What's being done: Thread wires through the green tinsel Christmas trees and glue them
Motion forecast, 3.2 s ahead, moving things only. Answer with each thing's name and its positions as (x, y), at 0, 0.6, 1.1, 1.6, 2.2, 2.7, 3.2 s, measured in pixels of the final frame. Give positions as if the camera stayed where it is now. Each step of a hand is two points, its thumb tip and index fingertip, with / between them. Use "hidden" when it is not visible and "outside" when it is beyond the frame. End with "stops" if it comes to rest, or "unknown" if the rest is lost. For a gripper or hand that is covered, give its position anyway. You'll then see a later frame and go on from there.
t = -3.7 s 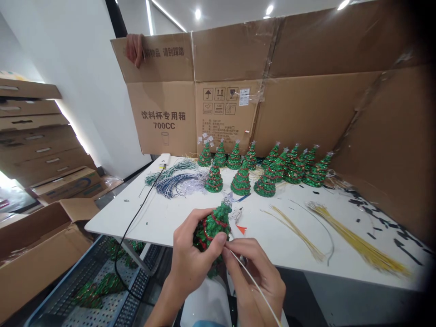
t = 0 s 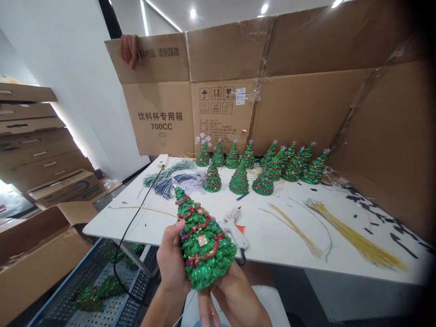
green tinsel Christmas tree with red garland: (202, 242) (205, 244) (207, 242) (210, 240) (213, 241) (210, 241) (208, 241)
yellow and white wire: (143, 209) (145, 232) (147, 253) (169, 240) (182, 242) (173, 250) (163, 248)
left hand: (188, 219)/(191, 220) (194, 216)/(198, 212) (163, 226)/(197, 201) (195, 213)/(201, 208) (211, 217)/(202, 206) (208, 216)/(201, 209) (205, 215)/(198, 207)

